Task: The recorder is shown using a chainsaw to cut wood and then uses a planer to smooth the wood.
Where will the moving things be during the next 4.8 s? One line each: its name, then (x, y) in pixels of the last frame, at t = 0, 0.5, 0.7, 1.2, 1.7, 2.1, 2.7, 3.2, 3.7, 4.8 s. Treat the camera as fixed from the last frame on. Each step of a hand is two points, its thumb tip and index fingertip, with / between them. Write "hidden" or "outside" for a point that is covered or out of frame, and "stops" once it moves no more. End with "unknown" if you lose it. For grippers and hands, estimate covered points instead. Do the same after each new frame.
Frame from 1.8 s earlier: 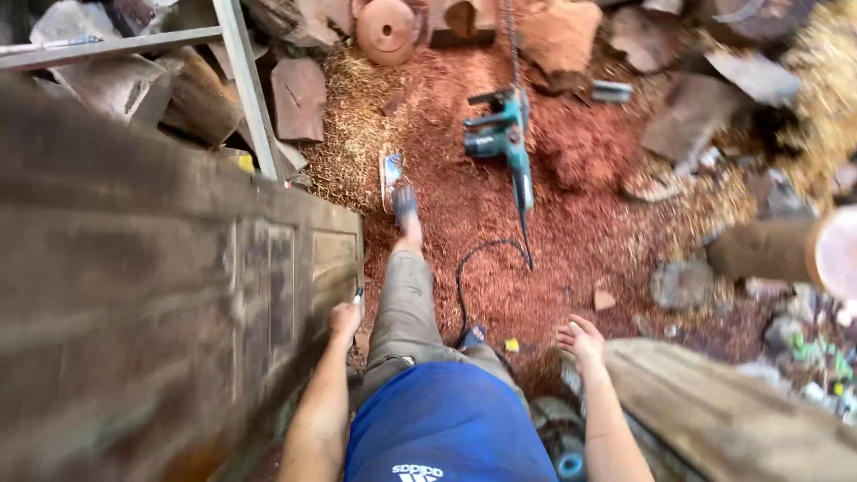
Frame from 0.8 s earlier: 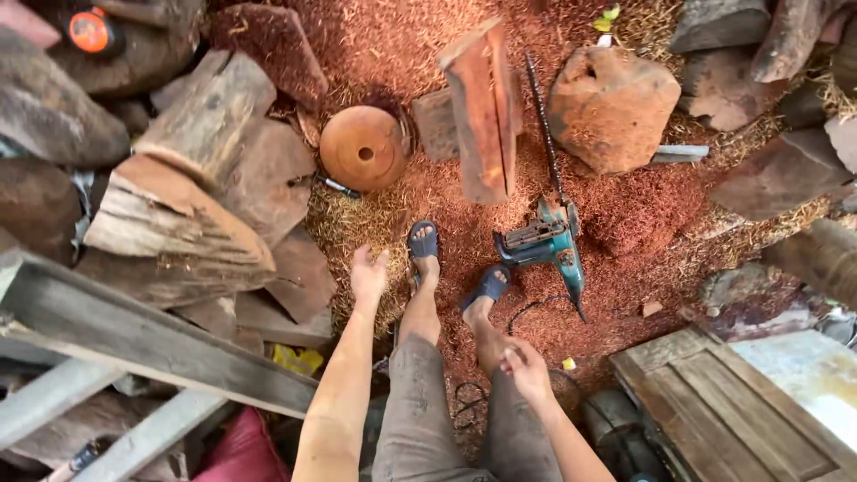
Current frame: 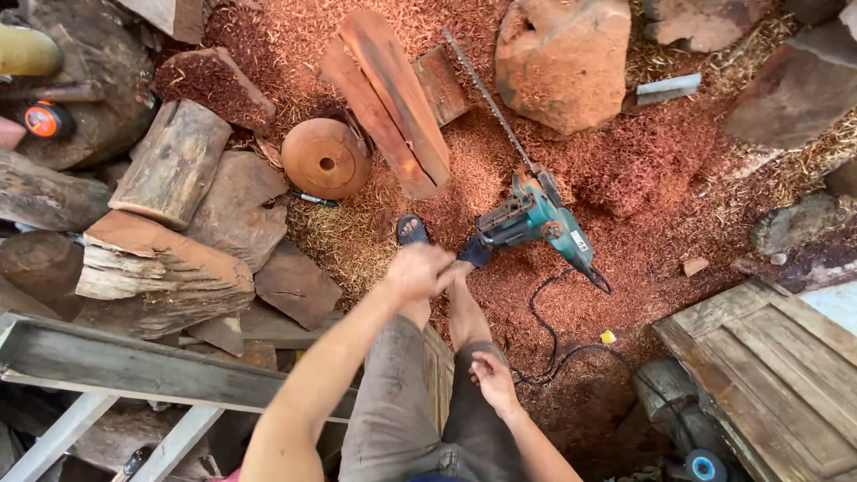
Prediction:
cracked reddish wood block: (387, 104) (387, 104) (384, 103) (387, 100) (429, 83) (428, 93) (430, 111) (432, 139) stops
teal electric chainsaw: (538, 208) (538, 208) (538, 208) (538, 208) (538, 208) (538, 208) (538, 208) (538, 208) (538, 208) (535, 290)
left hand: (464, 273)/(449, 266) (343, 97)/(290, 65) (364, 73)/(319, 30) (345, 84)/(327, 71) (427, 38)/(395, 7) (427, 58)/(395, 21) (355, 66)/(337, 48) (392, 286)/(382, 282) (495, 275)/(482, 260) (540, 299)/(514, 318)
right hand: (474, 363)/(471, 355) (429, 251)/(465, 224) (397, 210)/(454, 168) (432, 188)/(441, 129) (445, 172)/(486, 117) (431, 183)/(472, 132) (439, 199)/(479, 141) (459, 342)/(477, 320) (455, 383)/(494, 368) (492, 380)/(512, 360)

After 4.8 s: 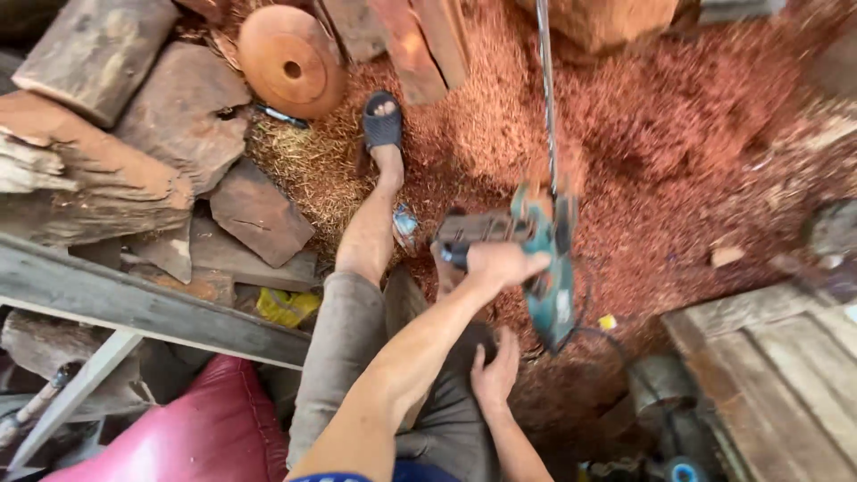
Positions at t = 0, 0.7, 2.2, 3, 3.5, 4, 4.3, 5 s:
teal electric chainsaw: (540, 241) (447, 196) (453, 396) (438, 418) (408, 327) (424, 325) (411, 315) (354, 103)
left hand: (548, 258)/(514, 277) (465, 232)/(441, 222) (449, 457)/(440, 390) outside/(419, 417) (423, 356)/(398, 314) (410, 376)/(401, 325) (407, 359)/(389, 320) (372, 131)/(353, 147)
right hand: (479, 346)/(506, 326) (467, 280)/(487, 262) (478, 300)/(452, 285) (475, 315)/(446, 282) (528, 380)/(525, 365) (461, 378)/(481, 359) (448, 376)/(470, 355) (407, 207)/(433, 191)

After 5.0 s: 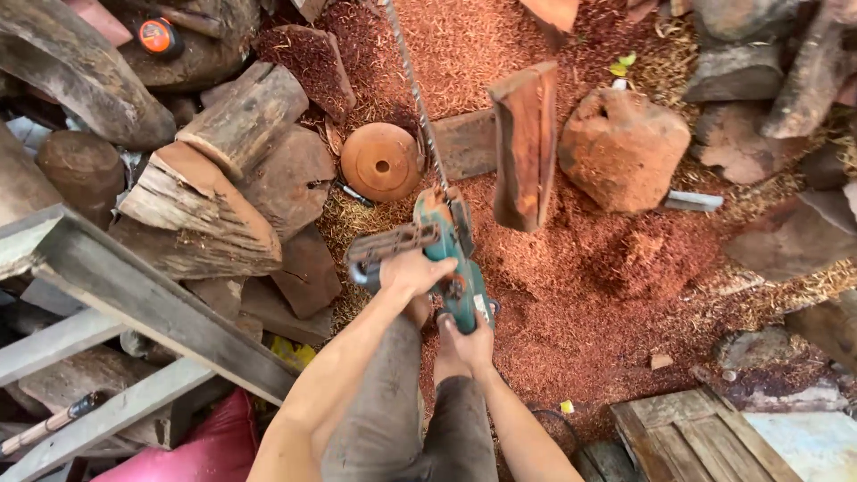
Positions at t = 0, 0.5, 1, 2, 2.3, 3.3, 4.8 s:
teal electric chainsaw: (443, 241) (450, 165) (431, 156) (477, 172) (483, 162) (469, 158) (473, 150)
left hand: (455, 267)/(424, 267) (457, 171)/(434, 177) (389, 179)/(376, 170) outside outside outside outside
right hand: (445, 321)/(465, 310) (450, 251)/(463, 249) (442, 245)/(449, 237) (471, 257)/(480, 253) (472, 242)/(483, 240) (467, 241)/(471, 237) (467, 236)/(476, 234)

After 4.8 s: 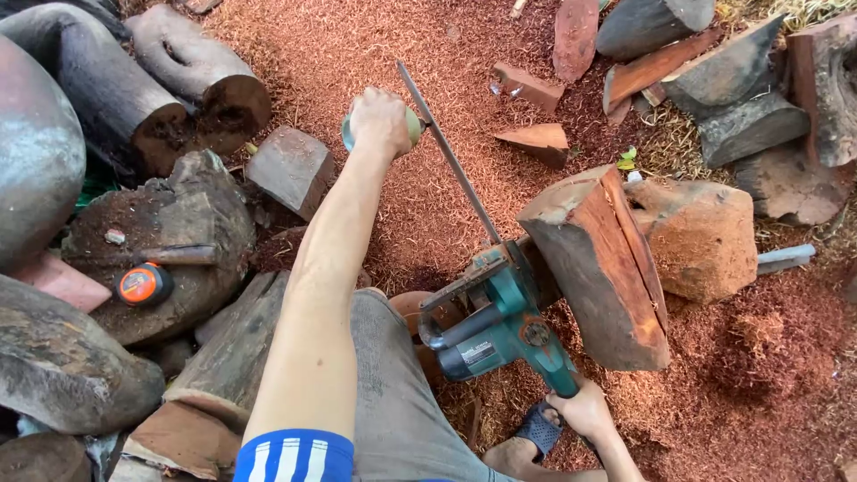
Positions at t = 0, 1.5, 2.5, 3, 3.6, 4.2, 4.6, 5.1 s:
teal electric chainsaw: (505, 297) (500, 288) (483, 295) (461, 299) stops
yellowish oil squeeze bottle: (386, 129) (389, 124) (371, 49) (366, 64) (364, 68) stops
left hand: (404, 144)/(383, 115) (402, 139)/(385, 108) (370, 88)/(342, 23) (344, 95)/(358, 24) (367, 85)/(360, 45) (370, 85)/(356, 52) (363, 86)/(353, 54) (365, 90)/(354, 52)
right hand: (551, 398)/(558, 389) (548, 393)/(552, 388) (525, 388)/(534, 369) (508, 394)/(522, 373) stops

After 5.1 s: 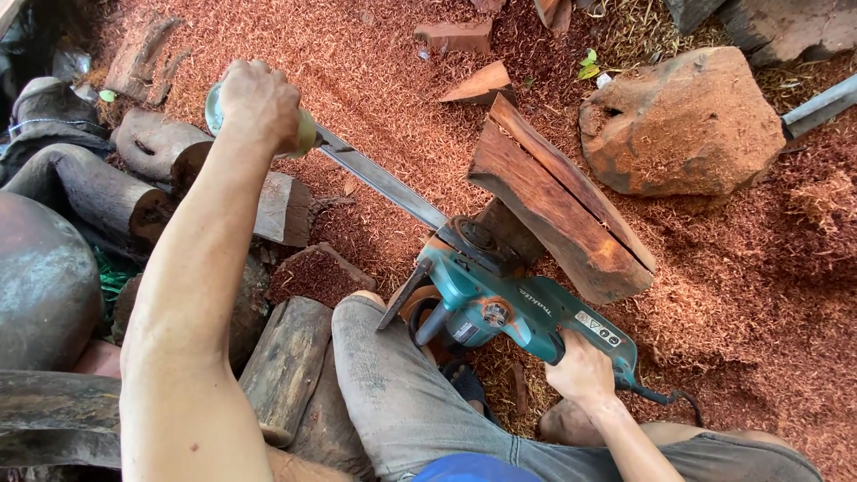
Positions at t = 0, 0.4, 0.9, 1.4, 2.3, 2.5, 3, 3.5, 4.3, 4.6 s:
teal electric chainsaw: (473, 277) (474, 277) (474, 278) (480, 278) (498, 261) (491, 257) (501, 253) (509, 251) (504, 295) (505, 333)
yellowish oil squeeze bottle: (270, 123) (269, 123) (269, 123) (267, 131) (118, 295) (105, 299) stops
left hand: (287, 138)/(264, 111) (287, 133)/(265, 112) (285, 133)/(266, 112) (281, 155)/(263, 108) (165, 279)/(109, 298) (153, 282)/(100, 306) (306, 257)/(299, 263) (500, 326)/(472, 304) (528, 290)/(497, 305) (541, 355)/(502, 365)
right hand: (552, 357)/(560, 336) (552, 355)/(561, 336) (551, 356)/(559, 340) (557, 351)/(563, 331) (573, 339)/(579, 315) (563, 335)/(575, 310) unknown

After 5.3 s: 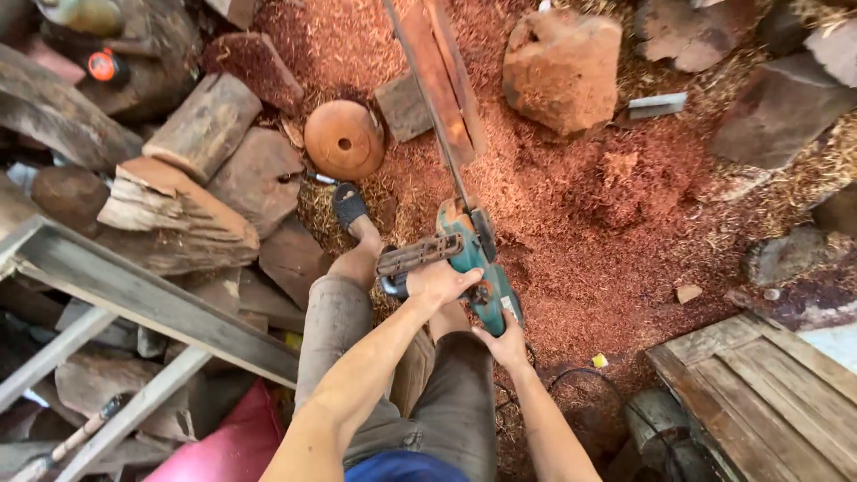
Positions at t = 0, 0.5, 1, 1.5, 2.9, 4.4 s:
teal electric chainsaw: (466, 244) (471, 231) (469, 225) stops
left hand: (481, 277)/(451, 259) (486, 263)/(457, 240) (485, 260)/(464, 243) (484, 257)/(463, 244) (485, 254)/(462, 236) (489, 252)/(464, 253)
right hand: (474, 330)/(497, 309) (481, 312)/(493, 300) (484, 307)/(495, 300) (481, 305)/(491, 298) (483, 304)/(492, 297) (490, 305)/(498, 297)

